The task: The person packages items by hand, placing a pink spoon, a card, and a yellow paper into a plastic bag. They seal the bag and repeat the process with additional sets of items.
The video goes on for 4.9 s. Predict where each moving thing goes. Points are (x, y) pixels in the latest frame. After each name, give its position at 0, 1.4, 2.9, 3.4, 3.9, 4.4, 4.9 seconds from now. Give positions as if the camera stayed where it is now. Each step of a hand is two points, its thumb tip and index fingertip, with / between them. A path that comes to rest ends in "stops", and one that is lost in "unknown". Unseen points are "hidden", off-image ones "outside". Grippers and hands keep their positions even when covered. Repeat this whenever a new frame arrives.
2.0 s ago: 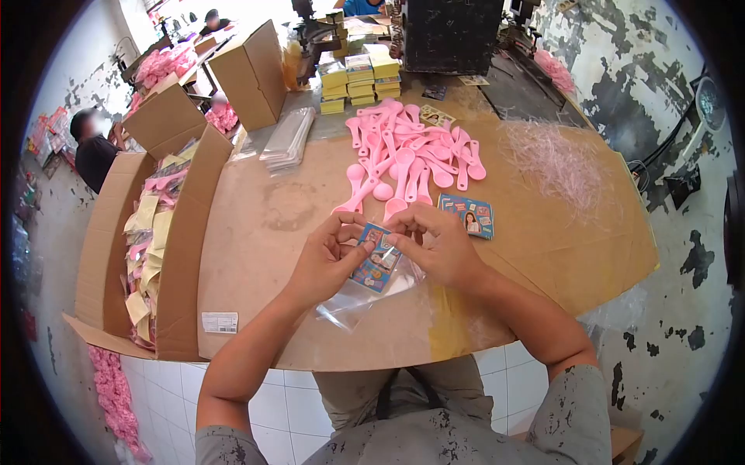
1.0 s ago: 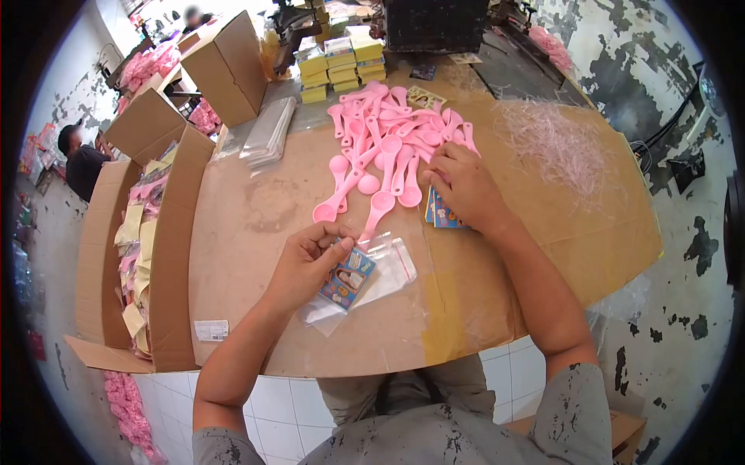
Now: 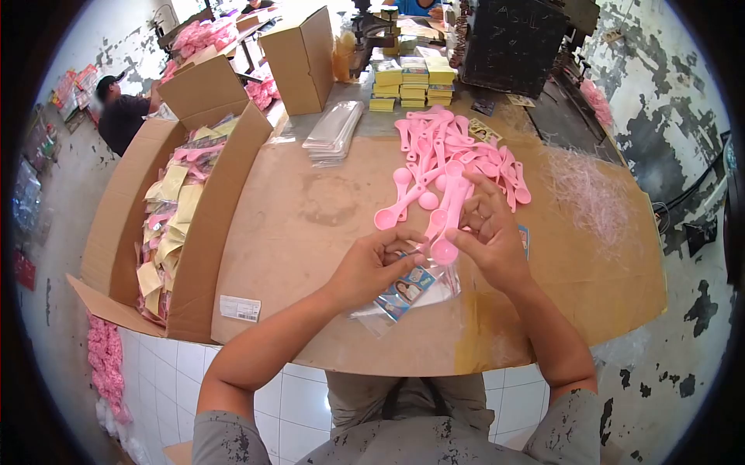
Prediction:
blue picture card with yellow back: (405, 293) hidden (425, 290) (429, 272) (439, 269) stops
clear plastic bag: (396, 301) (455, 283) (426, 286) (429, 269) (439, 267) stops
pink plastic spoon: (451, 221) (457, 286) (425, 317) (430, 309) (435, 302) (440, 295) (441, 298)
left hand: (419, 259)/(425, 244) (418, 280)/(430, 242) (429, 253)/(432, 219) (426, 232)/(428, 212) (427, 245)/(433, 230) (416, 245)/(427, 234) (421, 241)/(428, 230)
right hand: (450, 233)/(462, 178) (468, 261)/(462, 260) (559, 212)/(558, 213) (532, 218)/(528, 191) (457, 247)/(449, 232) (467, 244)/(456, 237) (463, 246)/(453, 232)

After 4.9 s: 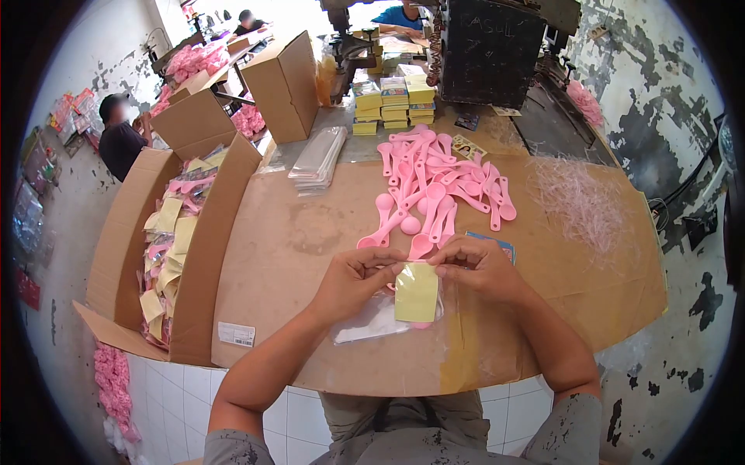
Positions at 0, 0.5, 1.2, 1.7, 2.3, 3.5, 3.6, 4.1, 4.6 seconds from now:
blue picture card with yellow back: (496, 245) (496, 245) (487, 259) (466, 265) (437, 285) (398, 296) (402, 300) (408, 304) (411, 310)
clear plastic bag: (370, 323) (370, 323) (391, 312) (389, 310) (387, 318) (391, 309) (393, 315) (398, 319) (423, 315)
pink plastic spoon: (448, 224) (448, 224) (448, 224) (448, 224) (448, 224) (441, 248) (444, 253) (419, 283) (424, 325)
left hand: (398, 270)/(406, 258) (402, 268)/(407, 251) (400, 302)/(399, 284) (402, 285)/(402, 262) (407, 291)/(408, 256) (402, 281)/(404, 251) (405, 289)/(410, 260) (409, 288)/(418, 268) (403, 302)/(402, 255)
right hand: (440, 271)/(430, 258) (437, 280)/(425, 261) (496, 258)/(496, 241) (471, 261)/(470, 248) (454, 280)/(444, 258) (451, 223)/(443, 209) (462, 225)/(452, 208) (438, 268)/(434, 242) (429, 288)/(417, 285)

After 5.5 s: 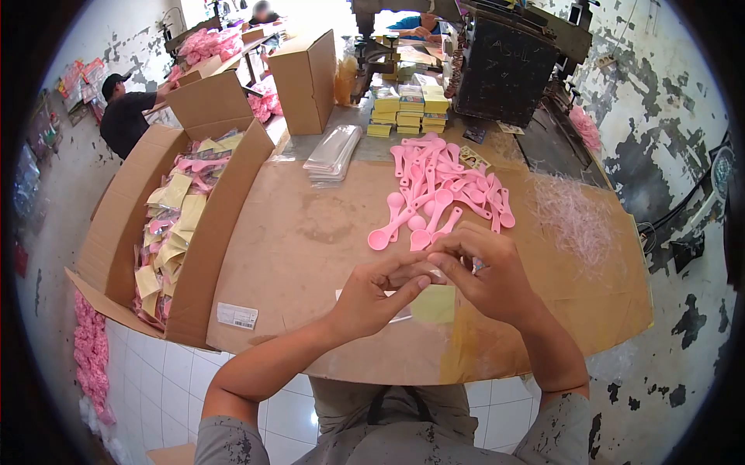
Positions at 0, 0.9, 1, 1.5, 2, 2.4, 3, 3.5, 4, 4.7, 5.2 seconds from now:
blue picture card with yellow back: (433, 305) (421, 307) (420, 310) (420, 304) (425, 300) (435, 290) (437, 294) (426, 278) hidden hidden hidden
clear plastic bag: (433, 301) (421, 304) (420, 307) (420, 302) (425, 297) (435, 289) (437, 294) (425, 279) hidden hidden hidden
pink plastic spoon: hidden hidden (414, 333) (412, 331) (422, 327) (428, 317) (432, 323) (425, 310) hidden hidden hidden
left hand: (422, 281)/(436, 255) (416, 276)/(424, 250) (414, 280)/(418, 253) (417, 275)/(424, 252) (413, 263)/(420, 247) (417, 270)/(422, 256) (416, 274)/(424, 264) (412, 279)/(413, 259) (189, 132)/(187, 130) (215, 195)/(196, 184) (215, 216)/(202, 209)
right hand: (436, 261)/(440, 253) (434, 263)/(433, 249) (429, 269)/(426, 252) (555, 235)/(550, 237) (518, 245)/(514, 224) (450, 269)/(444, 259) (459, 271)/(452, 266) (449, 276)/(441, 254) (456, 278)/(452, 253) (444, 290)/(439, 266) (442, 294)/(436, 271)

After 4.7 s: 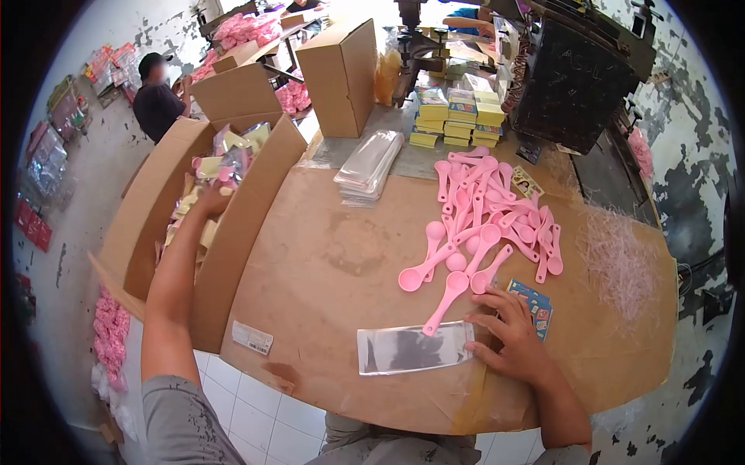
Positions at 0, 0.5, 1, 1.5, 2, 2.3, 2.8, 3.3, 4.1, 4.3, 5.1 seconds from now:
blue picture card with yellow back: (532, 308) (532, 308) (532, 308) (532, 308) (521, 322) (523, 317) (508, 316) (471, 355) (463, 347) (446, 345) (429, 342)
clear plastic bag: (416, 348) (416, 348) (416, 348) (416, 348) (416, 348) (416, 348) (421, 342) (423, 333) (421, 360) (426, 350) (417, 347)
pink plastic spoon: (489, 271) (489, 271) (489, 271) (489, 271) (489, 271) (489, 271) (489, 271) (489, 271) (489, 271) (489, 271) (491, 304)
pink plastic spoon: (447, 300) (447, 300) (447, 300) (447, 300) (447, 300) (449, 289) (430, 280) stops
left hand: (239, 198)/(220, 183) (237, 222)/(225, 211) (227, 199)/(226, 204) (250, 202)/(237, 175) (300, 188)/(299, 164) (432, 338)/(437, 318) (436, 341)/(431, 331) (430, 316)/(432, 307) (445, 354)/(455, 334) (445, 342)/(456, 319) (438, 332)/(447, 312)
right hand: (474, 348)/(473, 322) (470, 351)/(469, 328) (468, 354)/(468, 330) (467, 356)/(466, 334) (519, 326)/(521, 302) (534, 314)/(533, 298) (524, 315)/(520, 304) (483, 345)/(477, 335) (474, 334)/(474, 317) (474, 341)/(471, 328) (506, 320)/(499, 310)

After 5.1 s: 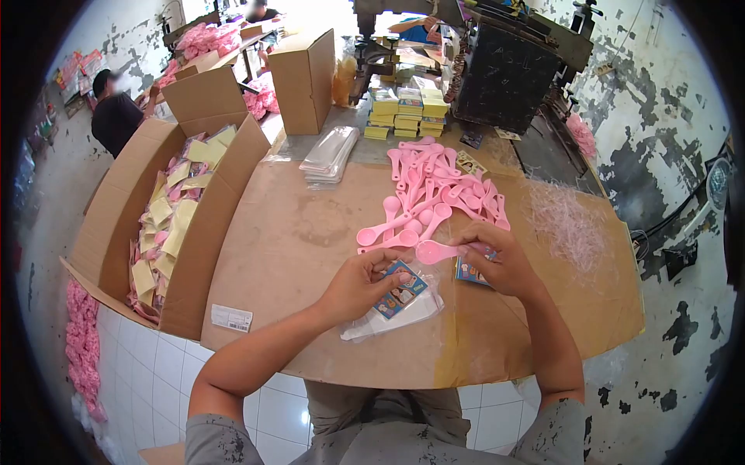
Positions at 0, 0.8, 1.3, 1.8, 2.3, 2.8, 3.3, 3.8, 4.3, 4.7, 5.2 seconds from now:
blue picture card with yellow back: (398, 289) (403, 337) (413, 312) (400, 330) (399, 320) (406, 329) (405, 318) (407, 303) (408, 295) (420, 296) (413, 307)
clear plastic bag: (388, 302) (401, 330) (413, 309) (402, 323) (402, 314) (409, 319) (406, 313) (406, 302) (408, 294) (419, 295) (410, 300)
pink plastic spoon: (448, 251) (401, 326) hidden hidden hidden hidden hidden hidden (408, 320) (411, 322) (415, 324)
left hand: (405, 277)/(410, 262) (410, 306)/(428, 290) (409, 295)/(425, 271) (405, 300)/(413, 262) (409, 292)/(422, 262) (415, 308)/(429, 265) (411, 293)/(419, 255) (405, 268)/(419, 256) (397, 263)/(408, 261) (400, 265)/(410, 254) (383, 247)/(397, 249)
right hand: (463, 257)/(455, 248) (430, 306)/(420, 297) (441, 274)/(438, 260) (423, 278)/(424, 261) (555, 260)/(554, 261) (447, 280)/(451, 269) (534, 250)/(537, 251) (558, 239)/(565, 215) (513, 241)/(517, 220) (434, 286)/(425, 269) (429, 300)/(422, 283)

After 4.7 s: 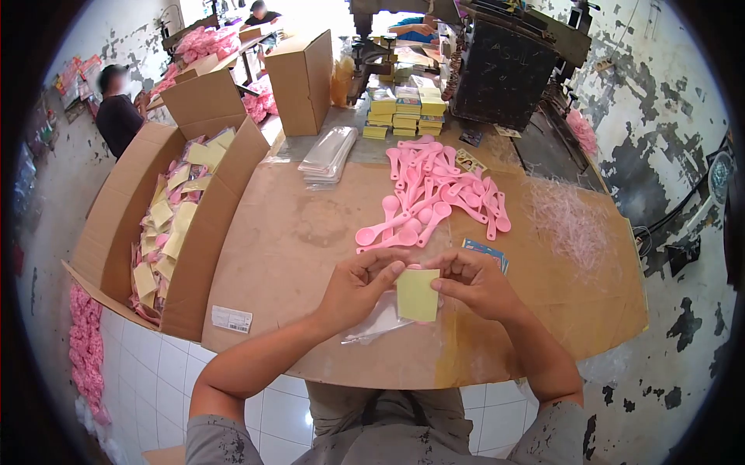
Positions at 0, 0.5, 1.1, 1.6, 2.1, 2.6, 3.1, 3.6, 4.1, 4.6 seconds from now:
blue picture card with yellow back: (418, 295) (411, 307) (417, 300) (419, 298) (420, 299) (421, 296) (408, 263) hidden hidden hidden
clear plastic bag: (418, 294) (409, 299) (417, 298) (418, 296) (420, 298) (421, 297) (408, 266) hidden hidden hidden
pink plastic spoon: (410, 321) (414, 323) (419, 325) (421, 326) (423, 326) (425, 326) (415, 303) hidden hidden hidden
blue picture card with yellow back: (487, 252) (487, 252) (487, 252) (487, 252) (487, 252) (487, 252) (482, 260) (479, 264) (481, 261) (455, 264)
clear plastic bag: (372, 324) (372, 324) (372, 324) (372, 324) (372, 324) (372, 324) (372, 324) (392, 310) (395, 292) (390, 299)
left hand: (398, 264)/(408, 252) (380, 246)/(394, 248) (410, 281)/(419, 267) (405, 274)/(416, 262) (402, 275)/(416, 269) (406, 277)/(418, 260) (389, 272)/(395, 258) (399, 291)/(403, 273) (401, 282)/(403, 263) (411, 285)/(410, 254)
right hand: (432, 285)/(423, 268) (428, 299)/(420, 283) (437, 286)/(428, 270) (443, 277)/(436, 269) (444, 279)/(438, 274) (444, 272)/(439, 251) (454, 266)/(447, 245) (489, 266)/(489, 249) (490, 253)/(488, 241) (459, 259)/(456, 249)

